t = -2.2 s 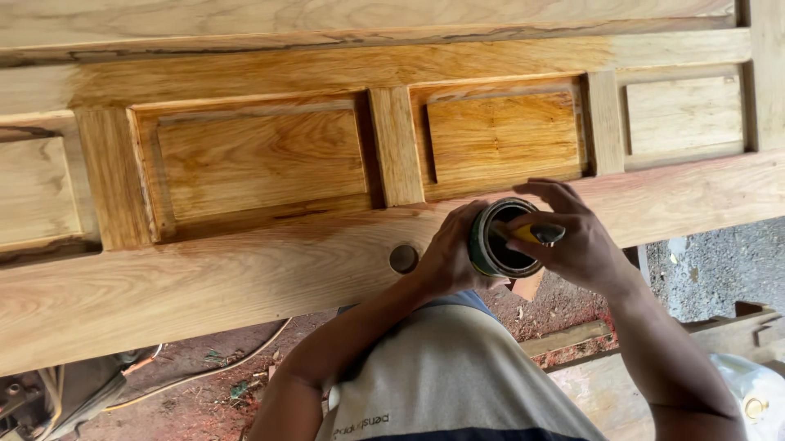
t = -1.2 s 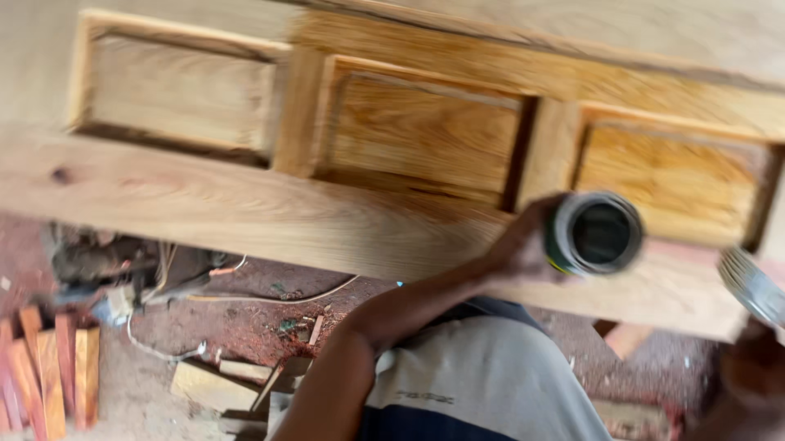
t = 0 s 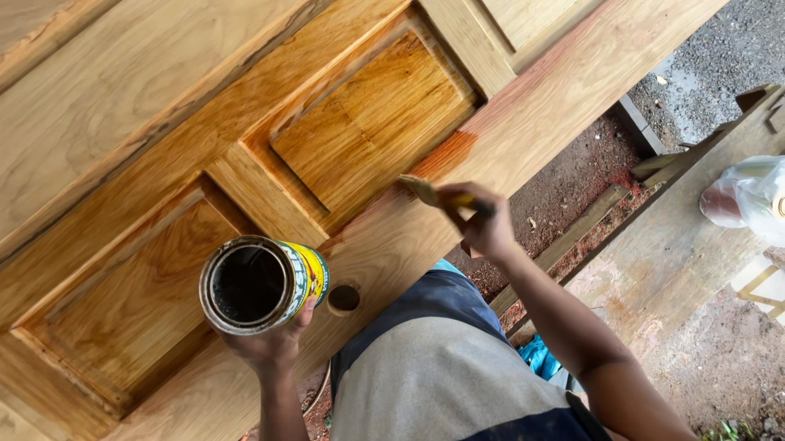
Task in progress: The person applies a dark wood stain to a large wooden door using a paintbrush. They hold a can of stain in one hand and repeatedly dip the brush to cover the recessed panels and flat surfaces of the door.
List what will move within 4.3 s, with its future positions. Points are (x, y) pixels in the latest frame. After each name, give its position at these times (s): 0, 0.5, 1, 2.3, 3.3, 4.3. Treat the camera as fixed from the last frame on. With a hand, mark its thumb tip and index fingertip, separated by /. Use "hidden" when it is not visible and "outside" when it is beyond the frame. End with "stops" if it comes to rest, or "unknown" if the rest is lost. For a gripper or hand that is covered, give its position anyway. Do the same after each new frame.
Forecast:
open green and yellow stain can: (261, 283) (288, 233) (280, 231) (216, 272) (215, 269) (243, 276)
paintbrush with yellow and black handle: (446, 197) (546, 99) (519, 36) (360, 141) (350, 215) (429, 152)
left hand: (311, 298)/(223, 281) (338, 260)/(259, 220) (338, 257)/(253, 237) (291, 281)/(199, 294) (173, 306)/(204, 254) (236, 306)/(229, 256)
right hand: (447, 194)/(446, 185) (535, 101)/(538, 97) (501, 45)/(505, 35) (359, 148)/(359, 148) (344, 216)/(338, 213) (418, 154)/(417, 159)

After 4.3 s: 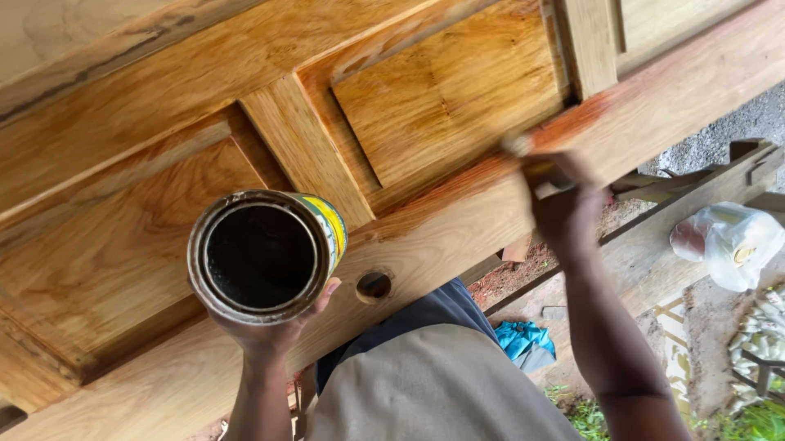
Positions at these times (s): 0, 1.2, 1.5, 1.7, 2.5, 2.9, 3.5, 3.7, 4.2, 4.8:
open green and yellow stain can: (266, 255) (419, 246) (494, 280) (525, 297) (448, 307) (318, 290) (328, 298) (364, 306) (420, 315) (468, 333)
paintbrush with yellow and black handle: (540, 168) (644, 126) (666, 268) (570, 323) (616, 273) (506, 268) (547, 242) (605, 214) (531, 219) (528, 359)
left hand: (256, 293)/(250, 226) (449, 290)/(371, 206) (493, 316)/(474, 245) (514, 333)/(502, 262) (474, 334)/(442, 281) (369, 315)/(282, 273) (370, 335)/(289, 277) (400, 347)/(327, 288) (444, 353)/(386, 293) (461, 356)/(441, 300)
right hand: (524, 165)/(523, 171) (624, 124)/(634, 114) (653, 273)/(665, 239) (549, 326)/(557, 308) (611, 270)/(620, 259) (498, 282)/(497, 277) (547, 240)/(551, 242) (599, 215)/(595, 211) (542, 224)/(543, 213) (506, 356)/(514, 352)

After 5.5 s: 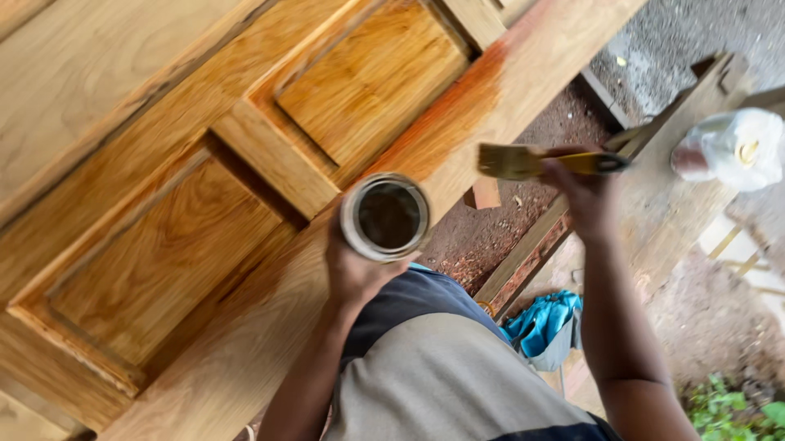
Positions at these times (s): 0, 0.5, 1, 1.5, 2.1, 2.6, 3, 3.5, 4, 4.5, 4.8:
open green and yellow stain can: (385, 218) (321, 266) (321, 277) (303, 274) (317, 280) (336, 272) (357, 274) (409, 267) (389, 266) (258, 282) (242, 304)
paintbrush with yellow and black handle: (548, 163) (457, 210) (433, 251) (513, 180) (520, 170) (467, 237) (473, 236) (418, 266) (466, 277) (428, 245) (420, 246)
left hand: (417, 249)/(353, 199) (367, 287)/(278, 255) (367, 292)/(282, 270) (350, 300)/(263, 262) (360, 306)/(279, 267) (378, 302)/(298, 257) (394, 293)/(325, 249) (424, 302)/(370, 242) (409, 300)/(348, 246) (305, 307)/(214, 280) (300, 324)/(201, 297)
right hand: (540, 167)/(543, 156) (471, 205)/(465, 197) (441, 252)/(440, 240) (507, 181)/(507, 180) (529, 167)/(519, 177) (477, 223)/(476, 223) (472, 232)/(471, 227) (408, 278)/(405, 258) (450, 270)/(459, 268) (426, 246)/(427, 240) (420, 249)/(419, 247)

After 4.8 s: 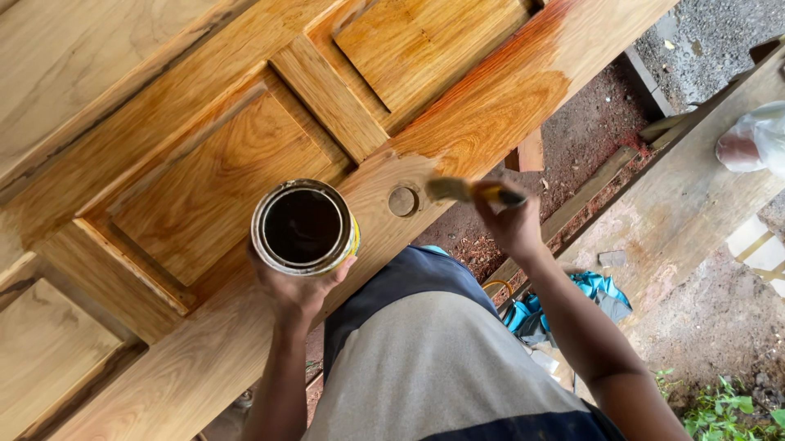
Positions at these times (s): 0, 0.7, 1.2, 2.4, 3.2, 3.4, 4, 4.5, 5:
open green and yellow stain can: (305, 229) (301, 238) (307, 236) (314, 230) (305, 232) (299, 234) (290, 242) (271, 248) (260, 259)
paintbrush with yellow and black handle: (476, 192) (456, 178) (442, 207) (545, 168) (462, 198) (462, 174) (422, 153) (376, 207) (470, 142)
left hand: (358, 255)/(269, 218) (352, 262)/(269, 225) (354, 258)/(273, 221) (357, 261)/(275, 213) (350, 258)/(269, 218) (345, 258)/(268, 219) (344, 263)/(256, 232) (324, 268)/(230, 237) (315, 281)/(224, 242)
right hand: (474, 196)/(476, 192) (452, 180)/(453, 175) (452, 203)/(450, 199) (535, 165)/(541, 176) (460, 197)/(465, 194) (450, 176)/(452, 171) (420, 161)/(420, 159) (390, 204)/(383, 201) (452, 148)/(459, 146)

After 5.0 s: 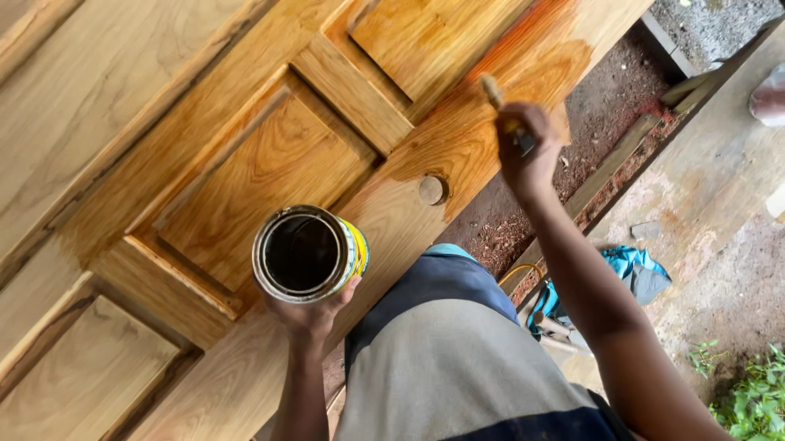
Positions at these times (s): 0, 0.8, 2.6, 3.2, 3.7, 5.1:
open green and yellow stain can: (308, 254) (410, 237) outside (519, 58) (536, 39) (619, 10)
paintbrush with yellow and black handle: (505, 114) (614, 34) outside outside outside outside
left hand: (363, 270)/(273, 240) (450, 268)/(377, 220) (652, 23)/outside (561, 77)/(486, 50) (579, 62)/(500, 29) (647, 45)/outside
right hand: (486, 123)/(493, 120) (602, 33)/(608, 28) outside outside outside outside

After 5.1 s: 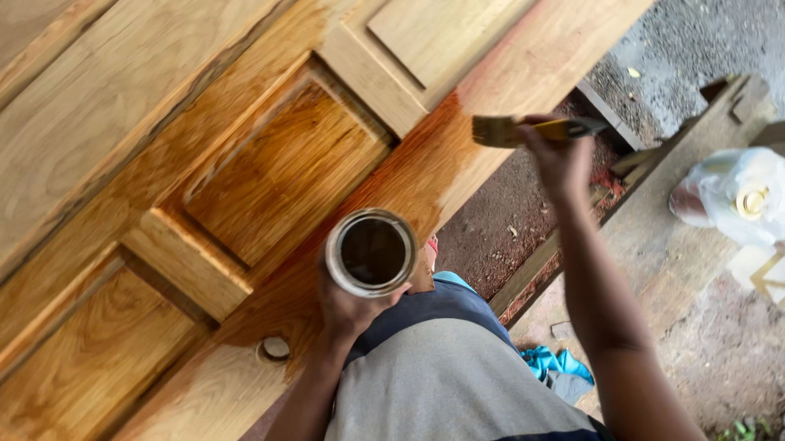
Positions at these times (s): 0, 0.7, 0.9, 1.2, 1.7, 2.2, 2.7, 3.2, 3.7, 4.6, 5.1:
open green and yellow stain can: (372, 254) (434, 223) (426, 219) (402, 218) (352, 289) (351, 302) (352, 261) (368, 277) (365, 267) (370, 252) (373, 245)
paintbrush with yellow and black handle: (532, 131) (491, 190) (512, 193) (529, 134) (422, 44) (412, 40) (368, 40) (363, 9) outside outside (413, 22)
left hand: (404, 283)/(350, 236) (453, 260)/(395, 203) (447, 252)/(388, 199) (427, 254)/(360, 204) (398, 291)/(314, 310) (398, 290)/(319, 321) (400, 246)/(323, 292) (409, 254)/(338, 307) (410, 246)/(339, 296) (413, 238)/(340, 288) (421, 227)/(348, 273)
right hand: (514, 127)/(522, 119) (481, 198)/(484, 184) (498, 188)/(504, 179) (528, 126)/(526, 119) (417, 47)/(411, 37) (409, 53)/(399, 38) (373, 43)/(366, 41) (357, 13)/(348, 6) (354, 6)/outside (380, 13)/(378, 5) (420, 49)/(411, 44)

